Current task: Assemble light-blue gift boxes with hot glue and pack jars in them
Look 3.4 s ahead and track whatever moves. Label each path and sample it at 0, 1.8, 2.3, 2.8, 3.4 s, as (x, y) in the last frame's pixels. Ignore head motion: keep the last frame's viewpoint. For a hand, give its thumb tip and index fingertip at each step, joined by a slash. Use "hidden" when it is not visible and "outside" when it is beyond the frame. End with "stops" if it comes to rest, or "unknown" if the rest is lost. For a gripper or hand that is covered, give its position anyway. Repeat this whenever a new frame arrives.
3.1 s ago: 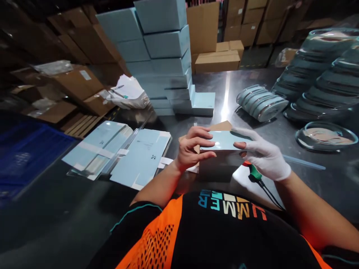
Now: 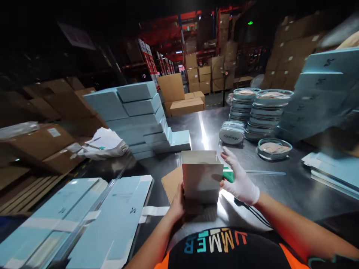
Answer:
light-blue gift box: (201, 179) (196, 179) (194, 181) (195, 185) (189, 191)
green hot glue gun: (228, 175) (208, 175) (229, 161) (230, 170) (230, 170)
left hand: (195, 194)/(187, 179) (198, 180)/(191, 173) (189, 178)/(184, 171) (189, 185)/(185, 174) (187, 194)/(183, 182)
right hand: (216, 183)/(215, 157) (209, 189)/(211, 189) (225, 162)/(221, 172) (207, 164)/(203, 163) (205, 187)/(206, 179)

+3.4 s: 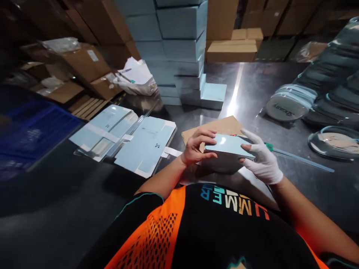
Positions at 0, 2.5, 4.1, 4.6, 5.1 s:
light-blue gift box: (225, 155) (221, 84) stops
light-blue gift box: (146, 145) (222, 122) (229, 147) (242, 143) (238, 155)
green hot glue gun: (268, 148) (268, 148) (354, 137) (273, 144) (262, 150)
left hand: (218, 156)/(213, 142) (215, 144)/(196, 117) (216, 134)/(203, 120) (236, 146)/(223, 129) (219, 132)/(210, 120)
right hand: (236, 157)/(239, 149) (277, 146)/(243, 112) (305, 152)/(292, 142) (257, 155)/(260, 156) (263, 141)/(264, 156)

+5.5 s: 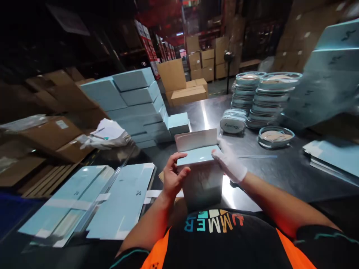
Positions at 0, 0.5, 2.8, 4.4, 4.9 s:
light-blue gift box: (201, 173) (197, 176) (197, 183) (193, 167) (189, 168)
green hot glue gun: (226, 160) (227, 159) (227, 159) hidden (223, 150)
oval clear case with blue trim: (232, 125) (232, 125) (199, 180) hidden hidden
left hand: (189, 168)/(184, 158) (186, 173)/(189, 163) (188, 192)/(182, 172) (192, 168)/(184, 162) (183, 167)/(177, 161)
right hand: (208, 147)/(205, 139) (208, 172)/(201, 166) (217, 188)/(206, 171) unknown

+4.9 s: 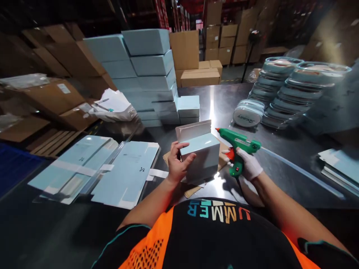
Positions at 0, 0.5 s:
green hot glue gun: (239, 143) (234, 171)
right hand: (233, 147)/(228, 151) (217, 143)/(215, 135)

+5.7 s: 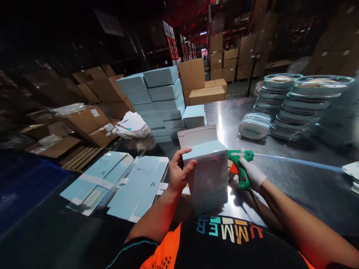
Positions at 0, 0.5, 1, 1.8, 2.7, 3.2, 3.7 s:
light-blue gift box: (205, 173) (213, 173) (205, 176) (163, 128) (209, 163) (205, 168) (202, 173)
green hot glue gun: (240, 159) (238, 170) stops
oval clear case with blue trim: (253, 131) (253, 131) (253, 131) (254, 128) (261, 127) (223, 151) (203, 164)
left hand: (196, 160)/(190, 151) (205, 167)/(200, 156) (203, 177)/(207, 168) (158, 149)/(134, 136) (202, 179)/(189, 161) unknown
right hand: (236, 155)/(235, 167) (221, 150)/(219, 142) (222, 172)/(217, 166) (244, 122)/(249, 121) (262, 135)/(272, 119) (226, 177)/(233, 148) (214, 172)/(217, 164)

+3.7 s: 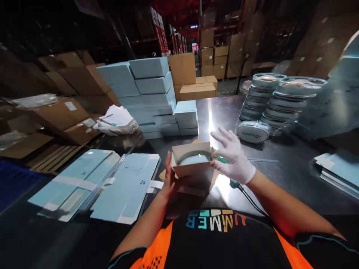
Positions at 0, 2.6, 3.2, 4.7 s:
green hot glue gun: (224, 161) (224, 162) (224, 180) (224, 180)
left hand: (190, 176)/(168, 154) (182, 164)/(180, 156) (190, 174)/(182, 162) (190, 185)/(192, 161)
right hand: (207, 166)/(210, 159) (226, 149)/(228, 159) (207, 173)/(207, 156) (199, 179)/(202, 172)

